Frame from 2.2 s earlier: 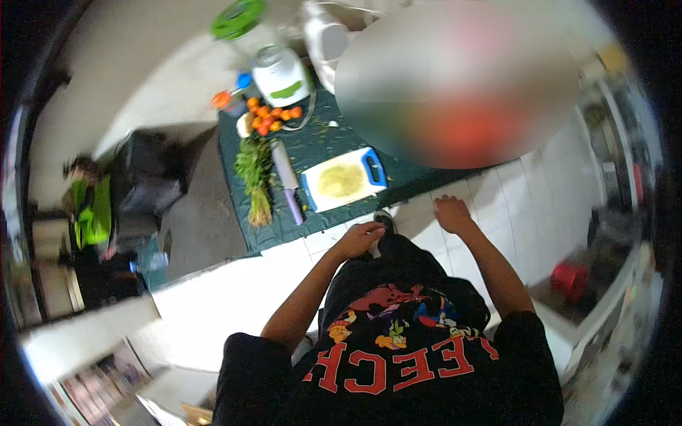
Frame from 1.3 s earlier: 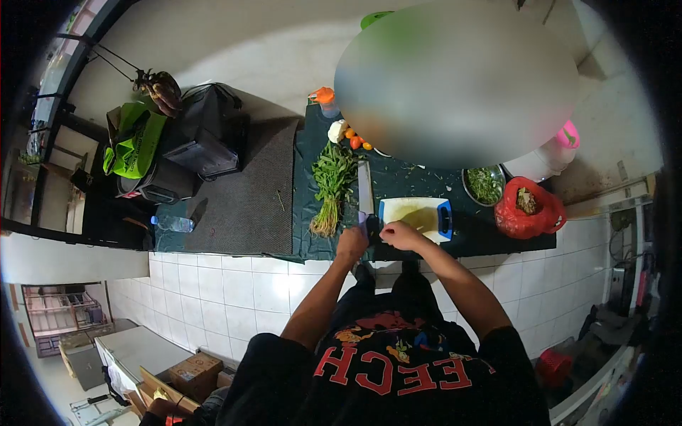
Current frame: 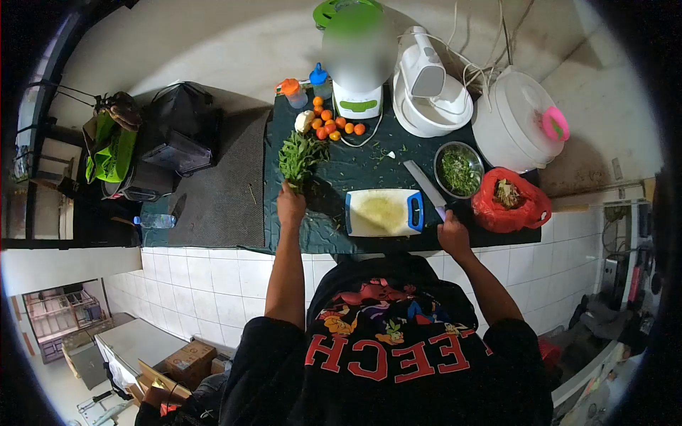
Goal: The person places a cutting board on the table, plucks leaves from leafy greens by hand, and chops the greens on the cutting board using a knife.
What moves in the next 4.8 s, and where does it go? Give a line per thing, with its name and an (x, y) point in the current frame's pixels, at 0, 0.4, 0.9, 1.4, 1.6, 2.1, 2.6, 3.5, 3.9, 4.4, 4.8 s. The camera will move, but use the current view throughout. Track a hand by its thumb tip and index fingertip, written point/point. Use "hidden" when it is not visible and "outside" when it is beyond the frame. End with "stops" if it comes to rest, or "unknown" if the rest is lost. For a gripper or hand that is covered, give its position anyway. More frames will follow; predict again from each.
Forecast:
white cutting board with blue handle: (384, 213) (384, 213) (381, 210) (322, 181) (305, 177) (301, 206) (310, 228) (368, 232) (378, 219) stops
small clump of green vegetable scraps: hidden hidden hidden hidden hidden hidden hidden (390, 151) (390, 151) (390, 151) (407, 154)
left hand: (298, 190)/(285, 177) (343, 210)/(333, 201) (354, 200)/(341, 204) (279, 191)/(284, 188) (266, 195)/(273, 191) (260, 219)/(265, 212) (269, 226)/(274, 217) (337, 225)/(332, 219) (351, 209)/(329, 203) (400, 179)/(384, 161) (403, 161)/(402, 146)
right hand: (442, 222)/(447, 213) (441, 220)/(445, 214) (416, 210)/(426, 203) (399, 238)/(415, 208) (374, 196)/(387, 170) (345, 203)/(343, 180) (335, 194)/(338, 171) (373, 190)/(361, 173) (436, 211)/(437, 208) (448, 229)/(454, 226) (407, 176)/(420, 156)

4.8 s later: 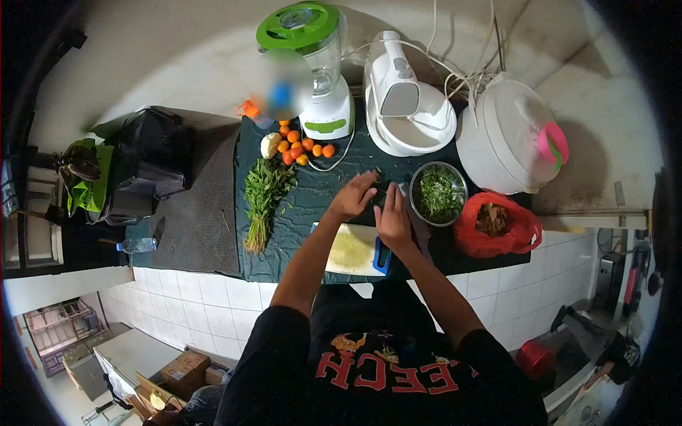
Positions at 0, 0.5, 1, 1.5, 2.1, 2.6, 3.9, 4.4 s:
small clump of green vegetable scraps: (378, 181) hidden hidden hidden hidden (361, 196) hidden (366, 204)
left hand: (374, 189)/(373, 172) (357, 186)/(355, 171) (346, 184)/(342, 167) (329, 191)/(331, 178) (345, 273)/(344, 225) (348, 268)/(345, 220) (343, 245)/(326, 214) (364, 208)/(363, 194)
right hand: (377, 207)/(392, 184) (361, 188)/(366, 164) (355, 193)/(363, 164) (352, 178)/(357, 156) (362, 199)/(351, 177) (374, 197)/(363, 177) (376, 210)/(365, 199) (376, 208)/(375, 202)

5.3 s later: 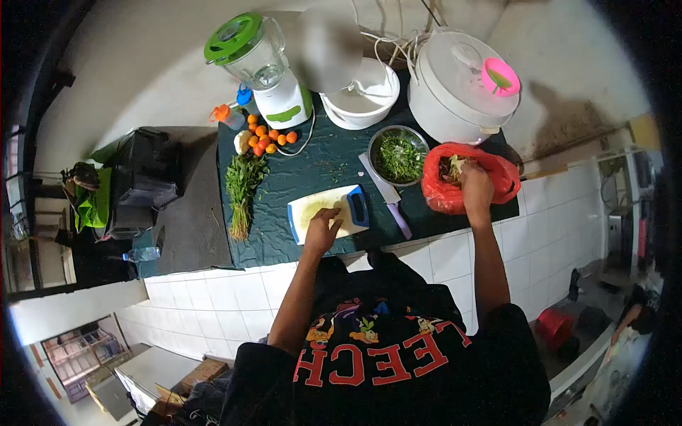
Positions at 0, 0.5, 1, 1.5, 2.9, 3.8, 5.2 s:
bunch of leafy greens: (243, 192) (243, 192) (243, 192) (250, 189) (258, 195) (272, 193) (275, 191)
left hand: (341, 218)/(339, 209) (318, 220)/(320, 219) (272, 210)/(267, 199) (261, 211)/(245, 200) (267, 213)/(266, 208) (271, 215)/(265, 201) (264, 212)/(258, 200)
right hand: (466, 170)/(466, 171) (391, 181)/(393, 180) (359, 197)/(364, 191) (355, 205)/(365, 199) (264, 200)/(263, 197) (277, 203)/(275, 196) (274, 197)/(273, 196)

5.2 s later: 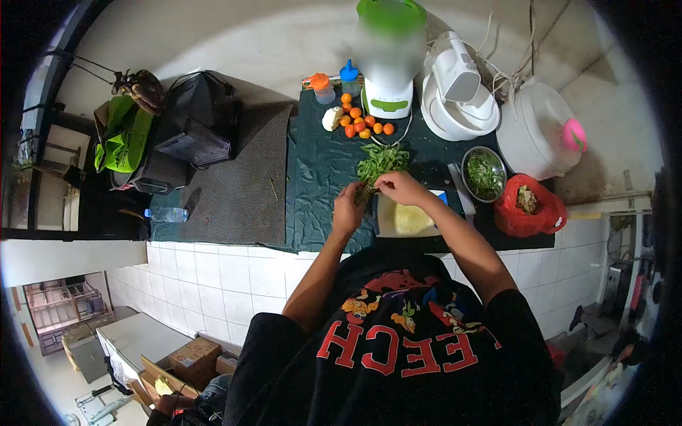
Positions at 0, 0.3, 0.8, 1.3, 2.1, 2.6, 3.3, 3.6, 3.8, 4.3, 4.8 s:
bunch of leafy greens: (373, 178) (377, 179) (380, 179) (380, 180) (379, 181) (370, 174) (363, 178) (362, 167) (367, 173) (374, 176) (371, 179)
thin tie string: hidden hidden hidden hidden hidden hidden (410, 185) (411, 161) (421, 160) stops
left hand: (366, 196)/(362, 182) (371, 199)/(368, 184) (374, 193)/(372, 184) (378, 187)/(374, 182) (371, 189)/(369, 187) (365, 185)/(350, 181) (358, 189)/(360, 192) (354, 182)/(364, 185) (364, 181)/(375, 185) (378, 186)/(386, 184) (372, 183)/(386, 182)
right hand: (380, 183)/(377, 182) (381, 189)/(382, 197) (384, 185)/(385, 182) (384, 171)/(388, 163) (379, 191)/(381, 184) (376, 182)/(375, 185) (424, 171)/(421, 173) (434, 161)/(433, 161) (405, 176)/(402, 180) (386, 186)/(373, 192) (390, 199)/(393, 191)

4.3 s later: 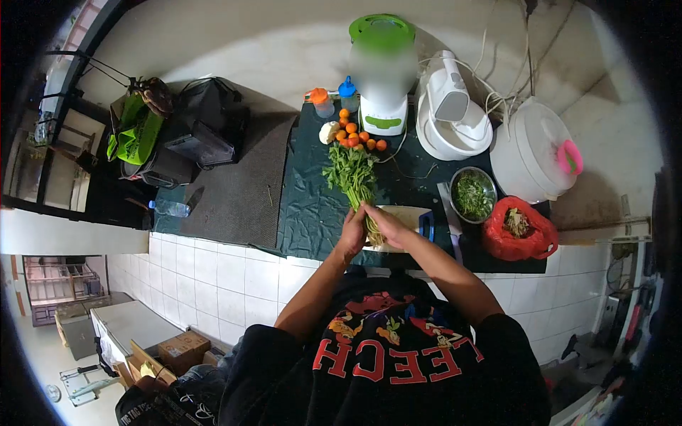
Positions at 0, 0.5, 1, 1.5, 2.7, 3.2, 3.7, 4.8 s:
bunch of leafy greens: (357, 190) (354, 192) (353, 190) (348, 185) (347, 186) (344, 187) (345, 190) (331, 193)
single leafy green sprig: hidden hidden hidden hidden hidden hidden (364, 163) (384, 190)
left hand: (360, 200)/(369, 198) (354, 196)/(369, 196) (357, 201)/(365, 197) (353, 199)/(356, 192) (351, 210)/(345, 198) (341, 212)/(330, 196) (329, 217)/(324, 200) (386, 197)/(392, 202)
right hand: (366, 200)/(356, 205) (369, 213)/(375, 205) (366, 208)/(370, 210) (364, 197)/(369, 205) (337, 192)/(347, 193) (347, 186)/(347, 189) (375, 154)/(372, 159) (389, 208)/(393, 207)

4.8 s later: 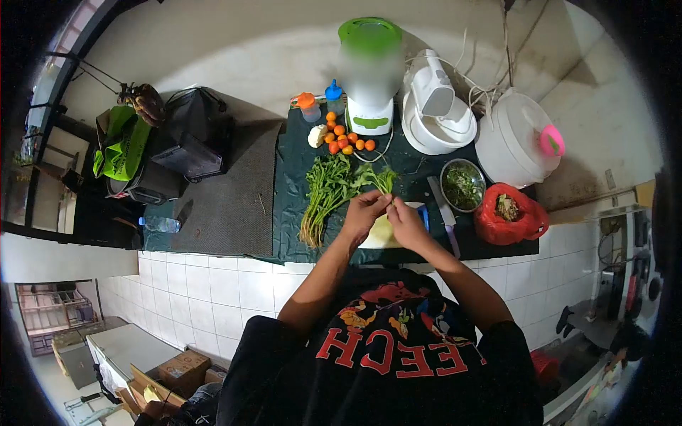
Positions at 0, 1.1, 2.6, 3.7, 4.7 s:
single leafy green sprig: (382, 185) (383, 215) (400, 194) (389, 197) (388, 198)
left hand: (386, 192)/(390, 196) (392, 217)/(390, 220) (409, 197)/(405, 201) (397, 202)/(391, 197) (393, 205)/(390, 201)
right hand: (388, 202)/(391, 202) (422, 204)/(421, 198) (511, 201)/(511, 197) (411, 196)/(409, 196) (399, 202)/(397, 205)

